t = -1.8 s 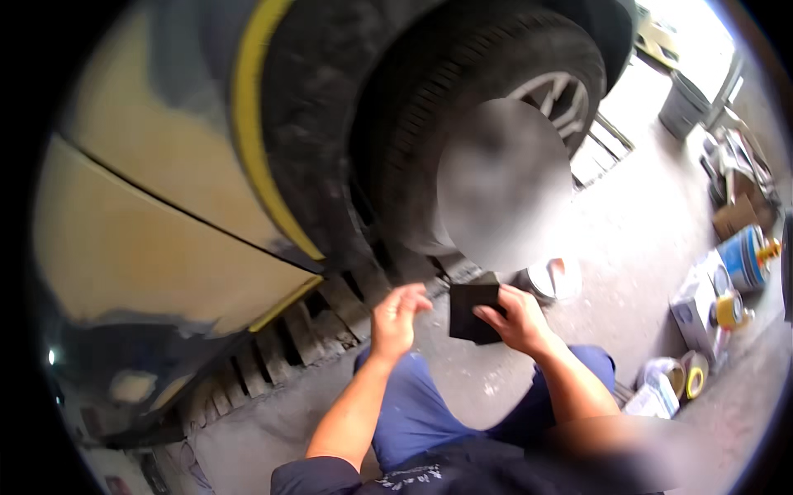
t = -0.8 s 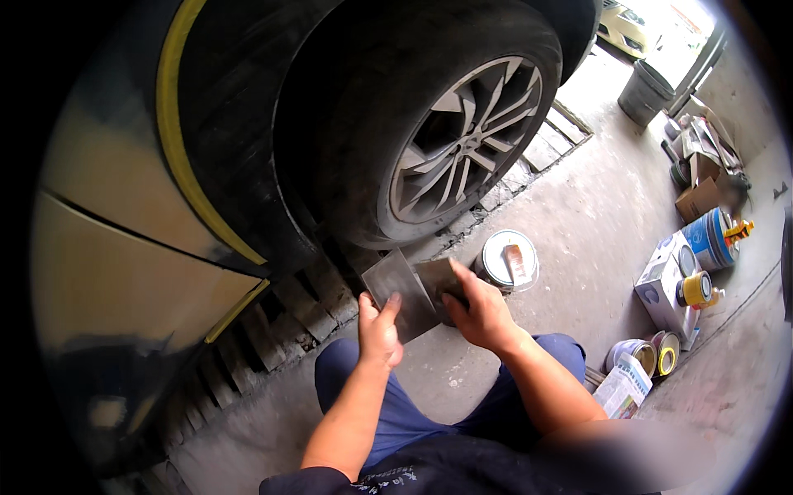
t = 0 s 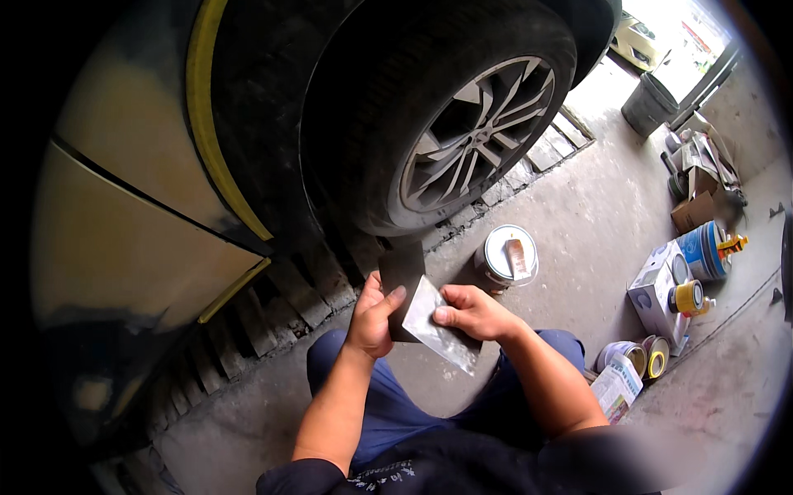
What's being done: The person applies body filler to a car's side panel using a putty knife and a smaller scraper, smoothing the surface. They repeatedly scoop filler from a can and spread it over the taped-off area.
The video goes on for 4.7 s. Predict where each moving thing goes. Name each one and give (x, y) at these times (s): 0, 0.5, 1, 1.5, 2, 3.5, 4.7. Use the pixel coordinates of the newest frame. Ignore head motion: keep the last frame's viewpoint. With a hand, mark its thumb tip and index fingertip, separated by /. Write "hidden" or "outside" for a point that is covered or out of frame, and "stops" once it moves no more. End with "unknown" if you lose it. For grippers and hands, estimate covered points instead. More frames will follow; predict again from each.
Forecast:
dark rectangular metal scraper: (403, 287) (384, 306) (381, 310) (400, 339) (406, 349) (427, 305) (422, 287)
mottled shiny metal scraper: (442, 325) (440, 311) (457, 294) (449, 335) (455, 319) (448, 333) (451, 340)
left hand: (400, 287)/(394, 271) (383, 303)/(374, 289) (378, 306)/(371, 299) (414, 302)/(413, 290) (414, 311)/(413, 316) (431, 303)/(431, 296) (427, 283)/(422, 275)
right hand: (432, 313)/(435, 317) (432, 299)/(445, 305) (444, 275)/(462, 283) (431, 327)/(448, 316) (439, 311)/(463, 304) (438, 315)/(444, 307) (445, 320)/(451, 311)

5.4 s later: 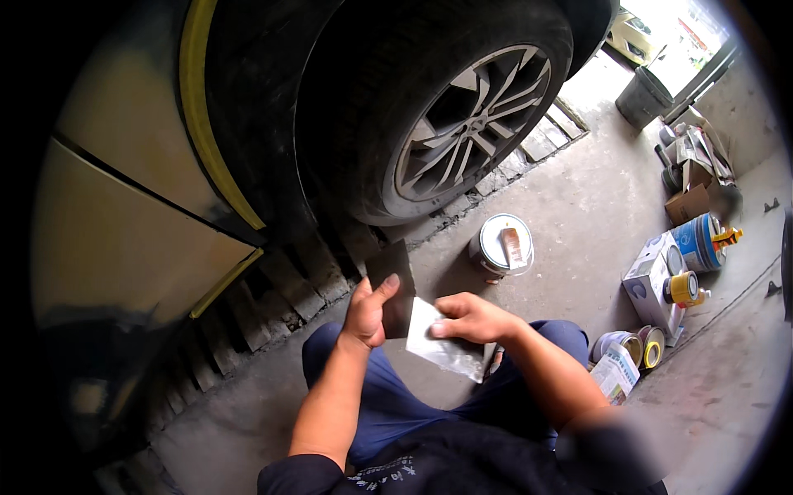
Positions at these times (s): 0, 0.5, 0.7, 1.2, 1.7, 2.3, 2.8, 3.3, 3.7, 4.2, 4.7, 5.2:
dark rectangular metal scraper: (392, 285) (378, 302) (364, 302) (403, 332) (389, 343) (406, 337) (388, 337) (391, 329) (381, 321) (380, 299) (389, 268) (398, 263)
mottled shiny metal scraper: (446, 340) (437, 293) (440, 296) (446, 328) (454, 293) (436, 304) (420, 313) (426, 310) (421, 301) (458, 275) (438, 285) (438, 286)
left hand: (391, 277)/(395, 262) (377, 292)/(376, 290) (356, 284)/(362, 279) (408, 290)/(408, 289) (395, 306)/(393, 316) (416, 296)/(405, 311) (401, 293)/(392, 307) (400, 285)/(390, 302) (391, 282)/(387, 302) (366, 257)/(394, 272) (379, 253)/(375, 239) (385, 247)/(383, 240)
right hand: (431, 324)/(433, 325) (429, 270)/(447, 279) (430, 274)/(445, 286) (422, 311)/(442, 303) (443, 274)/(463, 278) (457, 262)/(462, 251) (459, 271)/(461, 265) (434, 281)/(438, 285) (445, 274)/(449, 258) (466, 282)/(435, 245) (435, 283)/(437, 249) (436, 279)/(433, 245)

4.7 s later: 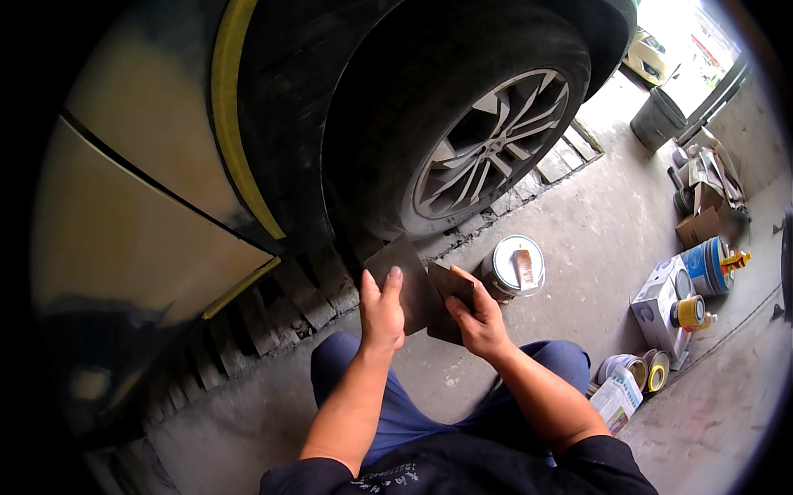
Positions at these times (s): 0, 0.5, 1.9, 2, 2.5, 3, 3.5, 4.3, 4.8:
dark rectangular metal scraper: (404, 285) (413, 280) (413, 288) (404, 284) (403, 276) (402, 274) (399, 286) (425, 311) (389, 305)
mottled shiny metal scraper: (451, 303) (451, 304) (453, 304) (449, 315) (451, 308) (462, 300) (473, 321) (456, 341) (465, 301)
left hand: (394, 269)/(391, 255) (401, 264)/(399, 257) (404, 277)/(401, 269) (394, 272)/(394, 264) (398, 264)/(397, 256) (401, 260)/(400, 248) (402, 272)/(399, 258) (428, 295)/(422, 290) (368, 284)/(418, 286)
right hand: (448, 301)/(452, 268) (449, 297)/(448, 264) (447, 307)/(445, 276) (447, 311)/(443, 280) (450, 310)/(448, 278) (465, 295)/(462, 272) (468, 297)/(480, 298) (437, 316)/(447, 321) (478, 304)/(469, 257)

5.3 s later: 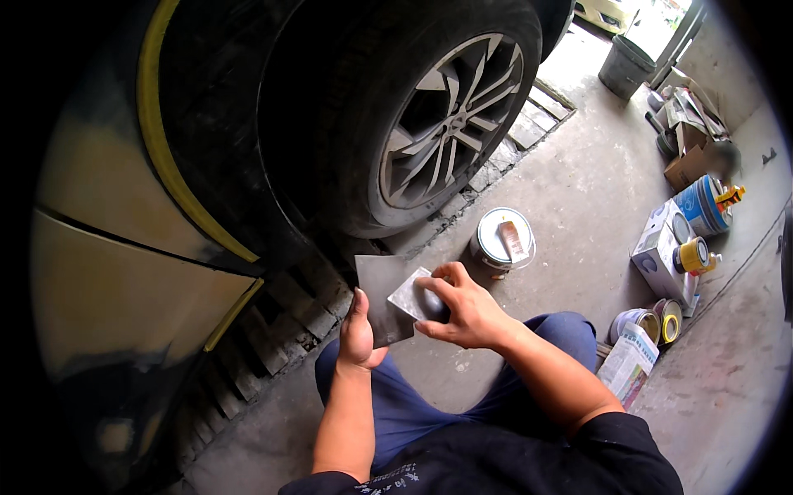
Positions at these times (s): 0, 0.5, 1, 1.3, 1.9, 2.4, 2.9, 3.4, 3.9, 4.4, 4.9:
dark rectangular metal scraper: (382, 298) (384, 302) (375, 296) (396, 300) (405, 331) (399, 344) (416, 345) (406, 359) (402, 340) (398, 321) (416, 291)
mottled shiny metal scraper: (419, 298) (458, 273) (452, 278) (449, 265) (462, 330) (486, 308) (457, 318) (444, 330) (418, 330) (432, 295) (447, 275)
small hardener tube: (511, 239) (511, 239) (511, 239) (511, 239) (511, 239) (511, 239) (511, 239) (511, 239) (517, 237) (569, 253) (578, 233)
left hand: (360, 290)/(390, 274) (376, 296)/(381, 277) (365, 291)/(363, 270) (389, 300)/(386, 286) (428, 288)/(427, 290) (424, 299)/(423, 310) (439, 303)/(429, 314) (418, 315)/(412, 321) (385, 316)/(380, 303) (404, 264)/(398, 271) (420, 245)/(414, 258)
right hand: (425, 326)/(422, 277) (456, 271)/(438, 252) (450, 275)/(441, 268) (450, 267)/(445, 257) (457, 326)/(463, 313) (485, 307)/(493, 299) (499, 263)/(492, 273) (458, 299)/(450, 283) (503, 234)/(513, 229) (551, 267)/(557, 265) (526, 246)/(526, 243)

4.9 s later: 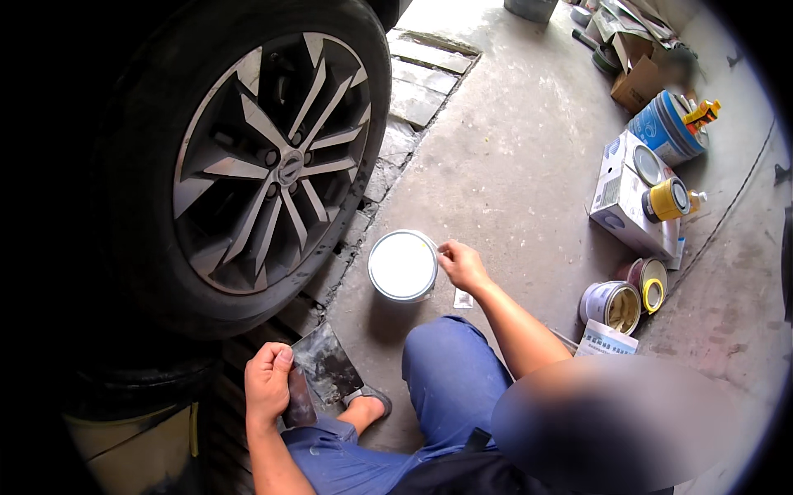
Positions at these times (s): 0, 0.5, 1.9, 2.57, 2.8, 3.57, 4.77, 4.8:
dark rectangular metal scraper: (297, 396) (292, 382) (364, 325) (385, 319) (384, 321) (361, 323) (349, 311) (350, 312)
mottled shiny metal scraper: (327, 364) (318, 358) hidden (384, 269) (386, 276) (416, 259) (371, 265) (371, 263)
round metal can lid: (403, 264) (409, 250) (531, 288) stops
left hand: (285, 349)/(288, 358) (273, 334)/(279, 347) (346, 291)/(355, 296) (382, 294)/(368, 281) (381, 294)/(368, 281) (353, 301)/(356, 294) (325, 310)/(333, 278) (325, 310)/(336, 279)
right hand: (443, 259)/(444, 253) (446, 247)/(450, 238) (414, 267)/(415, 262) (393, 283)/(384, 274) (400, 285)/(391, 282) (442, 264)/(423, 257) (428, 305)/(388, 277) (425, 300)/(387, 270)

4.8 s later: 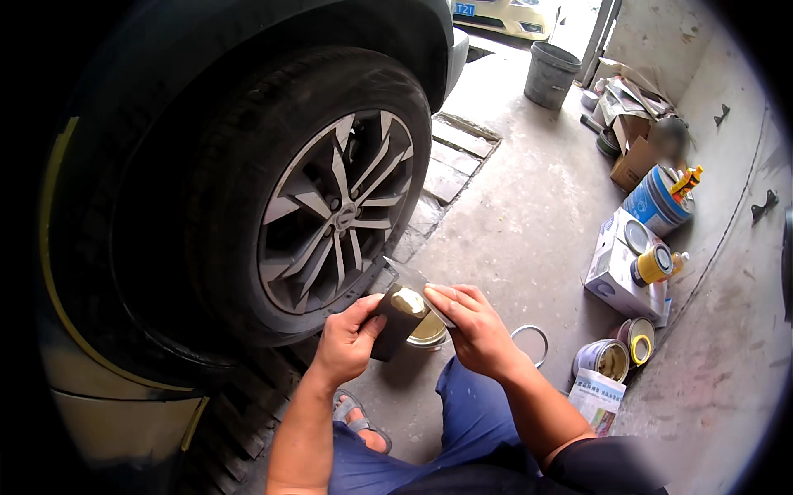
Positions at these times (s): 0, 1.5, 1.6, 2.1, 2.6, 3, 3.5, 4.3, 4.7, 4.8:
dark rectangular metal scraper: (395, 323) (378, 292) (401, 307) (372, 292) (361, 290) (387, 304) (385, 303) (399, 327) (436, 336) (436, 336)
mottled shiny metal scraper: (418, 288) (432, 300) (447, 305) (419, 303) (451, 286) (437, 302) (427, 308) (426, 317) (442, 281) (445, 286)
left hand: (377, 319)/(389, 297) (371, 296)/(365, 273) (384, 302)/(377, 279) (350, 291)/(344, 271) (343, 288)/(339, 269) (369, 307)/(367, 281) (374, 326)/(378, 292) (369, 327)/(374, 303) (415, 338)/(421, 313) (418, 340)/(424, 322)
right hand: (452, 321)/(430, 293) (437, 317)/(432, 286) (436, 314)/(431, 286) (438, 328)/(438, 312) (465, 309)/(459, 282) (451, 309)/(444, 301) (436, 309)/(434, 285) (460, 312)/(431, 296) (460, 300)/(456, 280) (486, 291)/(482, 285)

